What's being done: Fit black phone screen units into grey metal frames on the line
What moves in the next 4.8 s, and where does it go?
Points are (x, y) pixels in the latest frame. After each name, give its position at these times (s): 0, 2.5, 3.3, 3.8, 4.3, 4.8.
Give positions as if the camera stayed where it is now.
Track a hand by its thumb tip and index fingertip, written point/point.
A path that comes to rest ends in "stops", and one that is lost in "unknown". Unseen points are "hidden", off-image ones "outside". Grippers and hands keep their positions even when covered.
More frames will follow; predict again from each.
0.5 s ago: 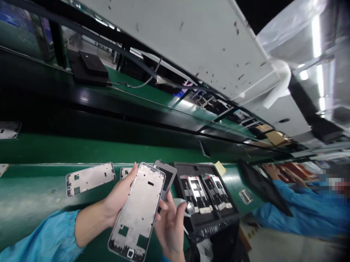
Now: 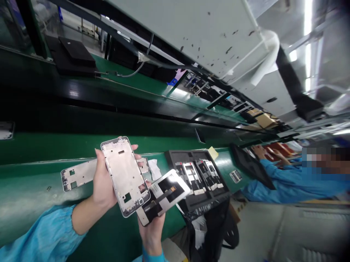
grey metal phone frame: (125, 175) (146, 201) (139, 175) (140, 180) (144, 187) (136, 182)
black phone screen unit: (163, 196) (163, 188) (160, 199) (164, 194) (148, 184) (139, 182)
left hand: (98, 149)/(135, 146) (129, 166)/(176, 191) (131, 157)/(134, 139) (140, 171)/(141, 141) (153, 184)/(150, 154) (143, 165)/(146, 154)
right hand: (157, 214)/(151, 186) (155, 221)/(151, 202) (159, 227)/(161, 195) (160, 228)/(166, 192) (139, 209)/(149, 173) (135, 200)/(137, 178)

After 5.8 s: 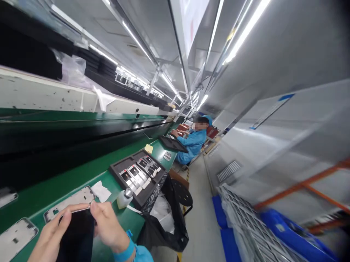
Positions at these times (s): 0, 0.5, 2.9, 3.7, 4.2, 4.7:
grey metal phone frame: (75, 234) (38, 237) outside outside hidden hidden
black phone screen unit: (77, 236) (12, 248) hidden outside (24, 176) (24, 176)
grey metal phone frame: (7, 199) (7, 199) (7, 199) (7, 199) (7, 199) (66, 173)
left hand: (73, 217)/(82, 207) (5, 198)/(26, 186) unknown
right hand: (87, 201)/(79, 229) (59, 249)/outside unknown

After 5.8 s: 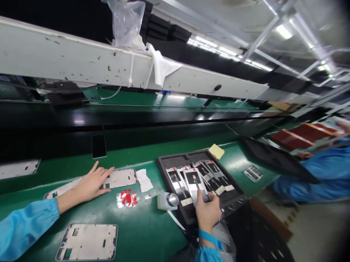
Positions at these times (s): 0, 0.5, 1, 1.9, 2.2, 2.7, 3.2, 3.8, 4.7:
grey metal phone frame: (120, 178) (89, 181) (54, 214) (66, 216) (64, 220) (63, 228) (56, 205) (42, 197) (52, 202)
black phone screen unit: (196, 186) (194, 180) (82, 168) (79, 168) (79, 174) (88, 181) (79, 195) (66, 215) (54, 193)
left hand: (110, 187)/(114, 168) (66, 187)/(68, 152) (2, 177)/(70, 160) (41, 175)/(84, 164) (38, 165)/(85, 161) (36, 176)/(89, 170) outside/(52, 156) outside/(24, 155) (18, 181)/(40, 163)
right hand: (199, 189)/(205, 195) (193, 187)/(199, 187) (85, 184)/(97, 174) (119, 186)/(122, 192) (123, 195)/(127, 199) (103, 193)/(88, 205) unknown

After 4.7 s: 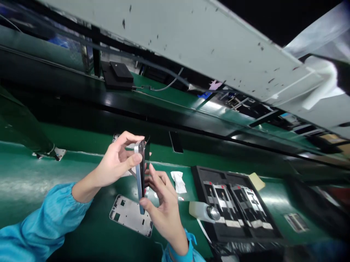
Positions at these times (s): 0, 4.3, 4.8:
black phone screen unit: (147, 171) (305, 188) (305, 188)
black phone screen unit: hidden (258, 215) (278, 211)
right hand: (140, 200)/(150, 165) (253, 204)/(248, 205) (277, 203)/(283, 205)

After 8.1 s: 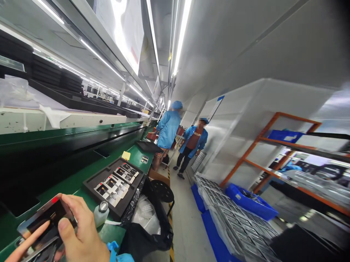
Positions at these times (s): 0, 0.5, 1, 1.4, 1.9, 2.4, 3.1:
black phone screen unit: (46, 221) (7, 220) outside outside (29, 241) (22, 261) outside

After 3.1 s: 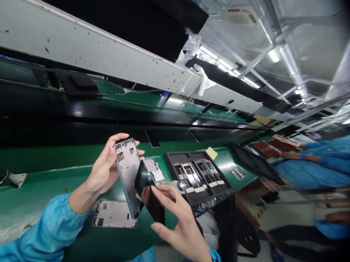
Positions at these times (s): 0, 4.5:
black phone screen unit: (150, 195) (122, 144)
left hand: (115, 145)/(127, 138) (103, 234)/(110, 196)

